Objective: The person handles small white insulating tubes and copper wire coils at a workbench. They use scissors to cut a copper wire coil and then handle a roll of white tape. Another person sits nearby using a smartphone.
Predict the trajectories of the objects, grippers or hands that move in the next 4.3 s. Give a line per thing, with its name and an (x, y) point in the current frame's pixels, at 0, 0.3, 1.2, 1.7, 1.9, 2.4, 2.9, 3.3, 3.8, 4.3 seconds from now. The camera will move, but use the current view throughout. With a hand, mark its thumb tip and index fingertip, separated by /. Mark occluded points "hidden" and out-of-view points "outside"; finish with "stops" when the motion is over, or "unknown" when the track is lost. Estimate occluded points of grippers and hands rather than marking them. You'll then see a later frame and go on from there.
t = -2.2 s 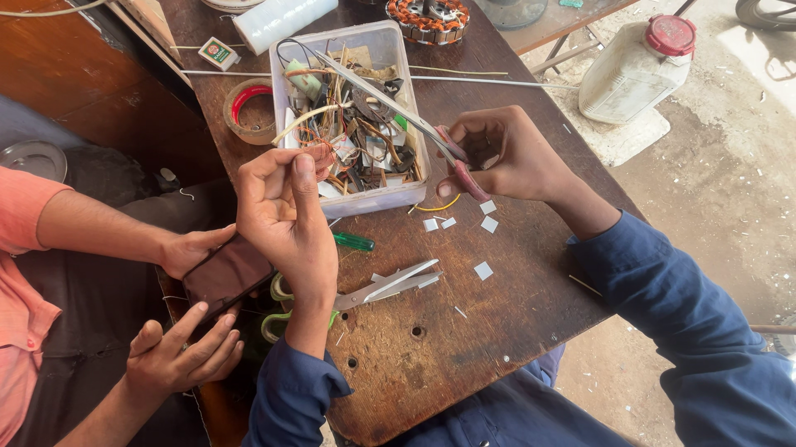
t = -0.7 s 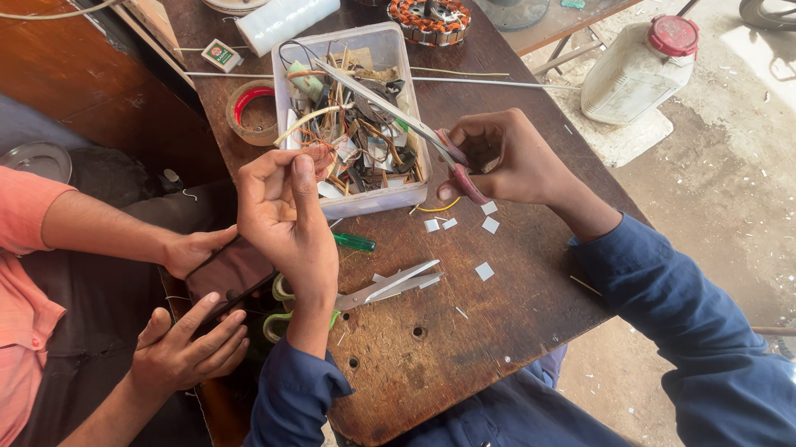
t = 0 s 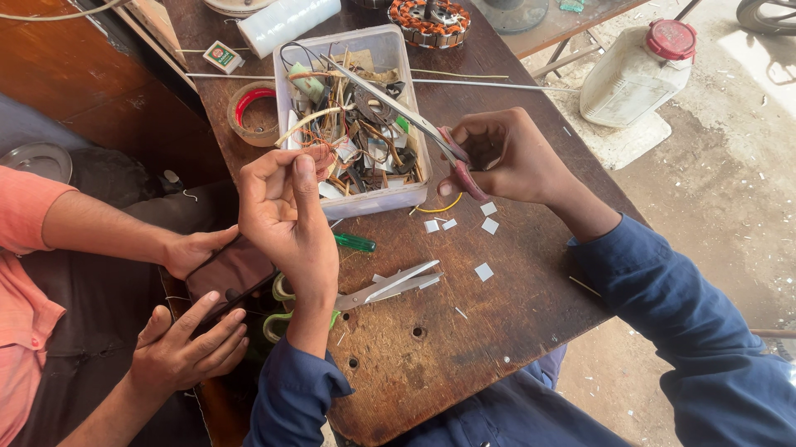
pink-handled scissors: (430, 132) (429, 137) (428, 135) (439, 116) (444, 108) (431, 123) (424, 127) (424, 131) stops
small copper wire coil: (318, 154) (318, 154) (318, 153) (321, 152) (320, 153) (261, 148) (277, 145) (272, 147) (275, 147) (285, 150)
left hand: (302, 161)/(297, 156) (303, 160)/(295, 155) (302, 160)/(295, 155) (309, 159)/(302, 153) (312, 158)/(304, 154) (257, 172)/(252, 162) (274, 167)/(253, 167) (275, 166)/(257, 167) (270, 166)/(245, 169) (277, 169)/(251, 169)
right hand: (447, 189)/(450, 167) (444, 195)/(448, 167) (444, 192)/(446, 164) (449, 179)/(458, 159) (446, 179)/(452, 142) (447, 170)/(456, 129) (455, 154)/(458, 127) (460, 157)/(459, 131) stops

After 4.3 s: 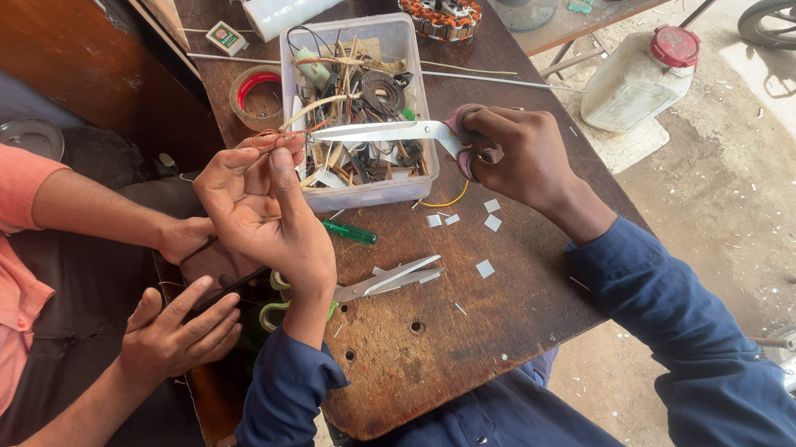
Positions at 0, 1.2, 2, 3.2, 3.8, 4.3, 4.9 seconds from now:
left hand: (278, 155)/(252, 153) (282, 154)/(252, 148) (307, 151)/(261, 150) (305, 152)/(264, 150) (307, 151)/(270, 151) (307, 148)/(270, 146) (305, 144)/(267, 144)

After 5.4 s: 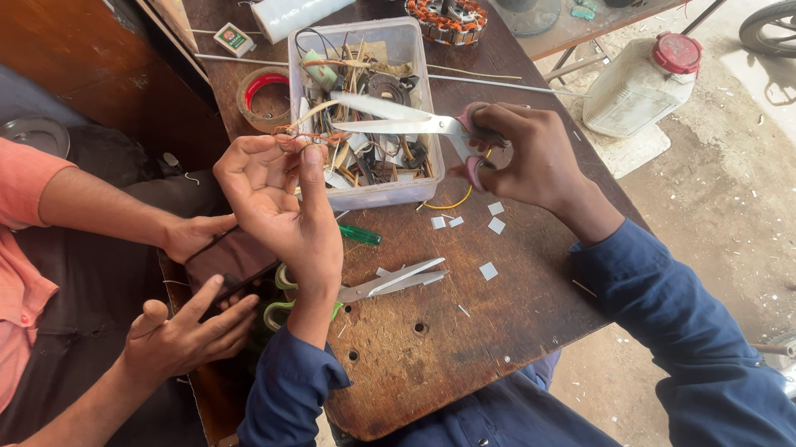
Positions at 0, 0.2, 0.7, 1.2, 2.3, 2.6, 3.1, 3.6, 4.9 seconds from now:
pink-handled scissors: (442, 124) (441, 126) (439, 128) (439, 123) (459, 91) (462, 89) (455, 103) (455, 109) (461, 102)
small copper wire coil: (305, 137) (303, 136) (295, 136) (299, 134) (375, 173) stops
left hand: (314, 149)/(273, 147) (312, 148)/(268, 147) (307, 150)/(263, 147) (308, 151)/(262, 148) (372, 174)/(347, 134) (277, 262)/(235, 231) (455, 326)/(494, 310) (450, 323)/(517, 349) outside/(559, 446)
right hand: (461, 165)/(472, 130) (459, 166)/(469, 133) (464, 158)/(479, 136) (462, 160)/(471, 129) (474, 138)/(488, 110) (470, 137)/(490, 88) (472, 156)/(490, 103) (475, 153)/(490, 113) (473, 134)/(486, 111)

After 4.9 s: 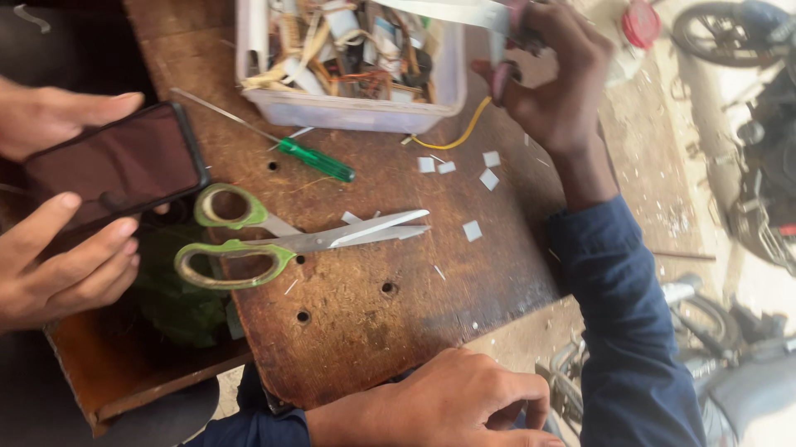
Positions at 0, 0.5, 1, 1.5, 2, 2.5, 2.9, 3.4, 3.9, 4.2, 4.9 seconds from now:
pink-handled scissors: (490, 15) outside outside outside outside outside outside outside outside outside outside
left hand: outside/(526, 427) (524, 422)/(540, 409) (519, 424)/(531, 411) (522, 421)/(531, 408) (520, 432)/(521, 416) outside/(519, 422) outside/(516, 424) (523, 433)/(516, 417) (518, 425)/(511, 412) (518, 425)/(509, 412) (522, 407)/(512, 397)
right hand: (491, 63)/(521, 37) (495, 52)/(541, 4) (506, 46)/(552, 5) (493, 60)/(523, 10) (505, 47)/(531, 22) (523, 36)/outside (522, 37)/(548, 5) (522, 38)/outside (571, 5)/outside outside/(503, 44) (524, 54)/(492, 42)

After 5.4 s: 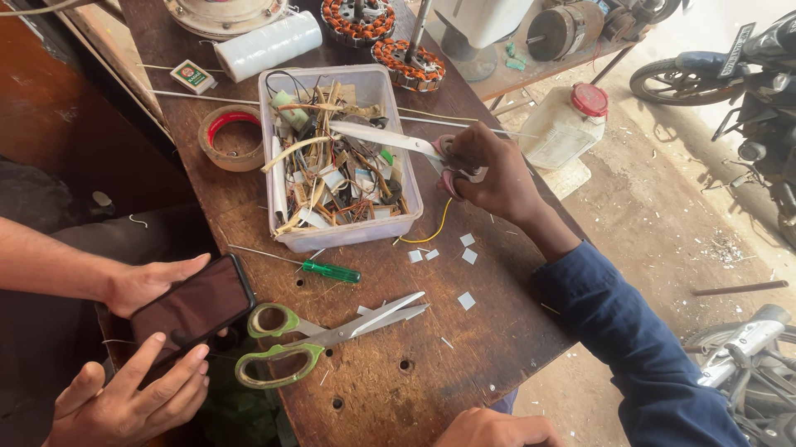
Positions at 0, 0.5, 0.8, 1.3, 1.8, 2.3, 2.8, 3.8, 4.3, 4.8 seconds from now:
pink-handled scissors: (420, 147) (423, 146) (421, 146) (423, 146) (431, 131) (453, 135) (461, 139) stops
white plastic-wrapped roll: (270, 46) (270, 46) (270, 46) (270, 46) (270, 46) (270, 46) (270, 46) (270, 46) (297, 18) outside
left hand: outside outside outside outside (554, 446)/(554, 438) (560, 383)/(546, 365) (580, 417)/(585, 407) (582, 394)/(575, 397) unknown
right hand: (446, 177)/(453, 149) (447, 177)/(445, 147) (448, 177)/(442, 141) (447, 183)/(436, 145) (448, 190)/(435, 146) (446, 195)/(455, 156) (484, 338)/(484, 330) (468, 323)/(448, 322) unknown

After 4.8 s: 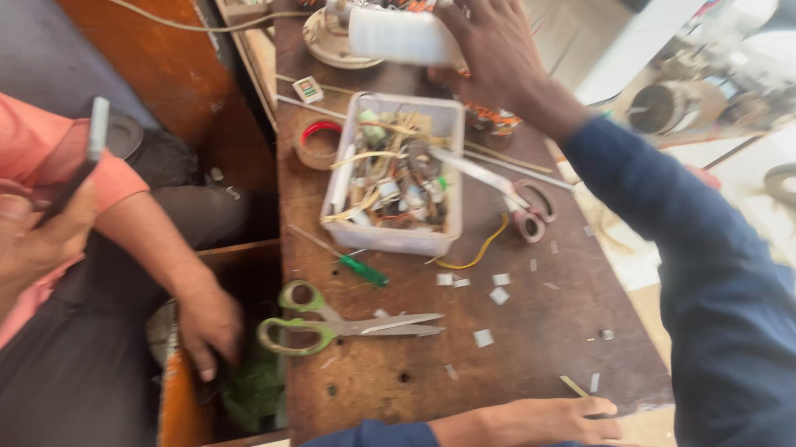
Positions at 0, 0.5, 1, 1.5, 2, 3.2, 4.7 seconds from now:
white plastic-wrapped roll: (404, 37) (465, 190) (413, 236) (405, 258) (391, 255) (387, 251) (392, 243)
left hand: (594, 421)/(641, 442) (528, 313)/(470, 274) (440, 243)/(376, 189) (427, 279)/(359, 230) (410, 268)/(341, 229) (408, 264)/(342, 228) (407, 252)/(346, 221)
right hand: (426, 71)/(430, 8) (510, 210)/(540, 151) (461, 252)/(460, 198) (495, 259)/(490, 210) (469, 255)/(474, 216) (473, 235)/(485, 200) (484, 230)/(498, 216)

